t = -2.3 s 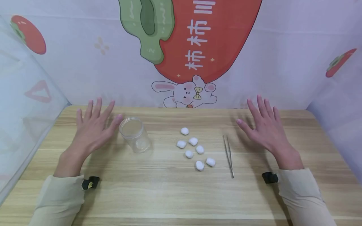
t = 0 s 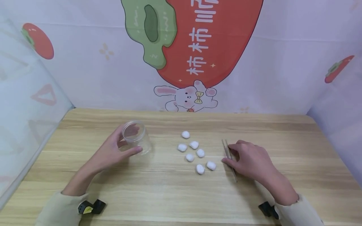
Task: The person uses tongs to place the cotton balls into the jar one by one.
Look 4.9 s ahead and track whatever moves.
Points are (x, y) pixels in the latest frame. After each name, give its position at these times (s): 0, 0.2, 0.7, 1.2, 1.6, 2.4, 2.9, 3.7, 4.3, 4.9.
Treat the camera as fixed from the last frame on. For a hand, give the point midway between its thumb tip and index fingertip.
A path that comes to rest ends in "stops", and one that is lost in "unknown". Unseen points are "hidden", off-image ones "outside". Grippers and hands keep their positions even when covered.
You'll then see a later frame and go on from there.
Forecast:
metal tweezers: (230, 161) (228, 155) (227, 151) (226, 154) (232, 163) (233, 169) (229, 169) (229, 169) (227, 166) (223, 159)
white cotton ball: (211, 166) (211, 166) (211, 166) (211, 166) (211, 166) (211, 166) (211, 166) (211, 166) (210, 163) (206, 155)
right hand: (227, 157) (226, 155) (229, 156) (228, 157) (231, 167) (233, 173) (229, 173) (227, 172) (227, 169) (222, 161)

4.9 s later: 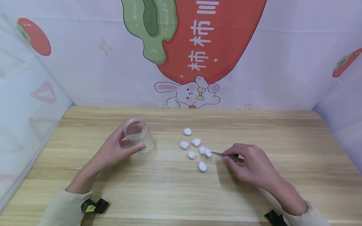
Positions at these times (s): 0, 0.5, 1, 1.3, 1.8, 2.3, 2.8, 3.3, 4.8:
metal tweezers: (226, 156) (222, 151) (213, 144) (208, 140) (199, 136) (192, 133) (181, 128) (167, 126) (162, 127)
white cotton ball: (208, 153) (202, 147) (194, 140) (189, 136) (179, 132) (173, 130) (162, 125) (148, 123) (148, 140)
right hand: (225, 159) (220, 153) (212, 146) (206, 142) (196, 138) (190, 135) (179, 130) (166, 128) (161, 129)

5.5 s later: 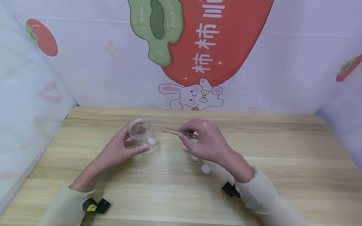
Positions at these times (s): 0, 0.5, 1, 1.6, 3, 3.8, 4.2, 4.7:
metal tweezers: (181, 133) (199, 142) (218, 160) (224, 171) (223, 173) (223, 168) (219, 164) (213, 152)
white cotton ball: (206, 169) (206, 169) (206, 169) (206, 169) (204, 169) (204, 164) (201, 161) (193, 148)
right hand: (180, 137) (198, 146) (215, 163) (223, 175) (220, 176) (220, 172) (217, 168) (211, 156)

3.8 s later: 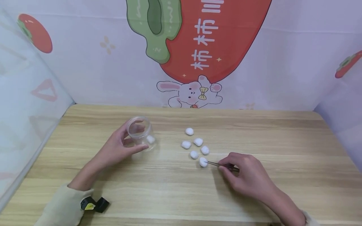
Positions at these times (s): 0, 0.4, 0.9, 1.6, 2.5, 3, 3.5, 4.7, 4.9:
metal tweezers: (222, 166) (218, 162) (212, 150) (205, 142) (193, 133) (184, 127) (174, 125) (167, 125) (166, 125)
white cotton ball: (203, 162) (200, 159) (192, 146) (185, 138) (173, 130) (164, 124) (154, 122) (147, 122) (147, 123)
right hand: (219, 170) (216, 165) (210, 153) (203, 145) (190, 135) (181, 130) (172, 129) (164, 128) (164, 128)

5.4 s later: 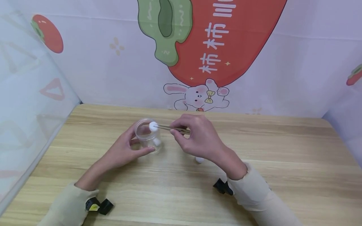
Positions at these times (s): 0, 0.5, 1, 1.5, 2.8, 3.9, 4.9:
metal tweezers: (173, 129) (173, 129) (183, 134) (204, 143) (226, 158) stops
white cotton ball: (153, 126) (153, 150) stops
right hand: (170, 132) (171, 131) (182, 137) (203, 145) (225, 161) stops

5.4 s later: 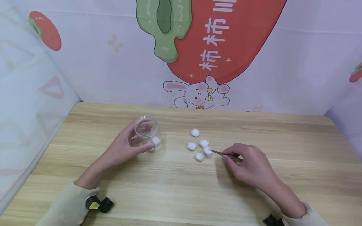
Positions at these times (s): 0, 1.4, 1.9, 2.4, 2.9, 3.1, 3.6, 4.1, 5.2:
metal tweezers: (226, 155) (204, 135) (196, 132) (185, 124) (178, 123) (175, 122) (172, 124) (173, 123) (176, 121)
white cotton ball: (208, 151) (185, 132) (176, 127) (165, 120) (158, 120) (155, 120) (153, 122) (153, 122) hidden
right hand: (224, 158) (201, 138) (193, 134) (183, 128) (176, 125) (174, 126) (170, 127) (171, 126) (174, 125)

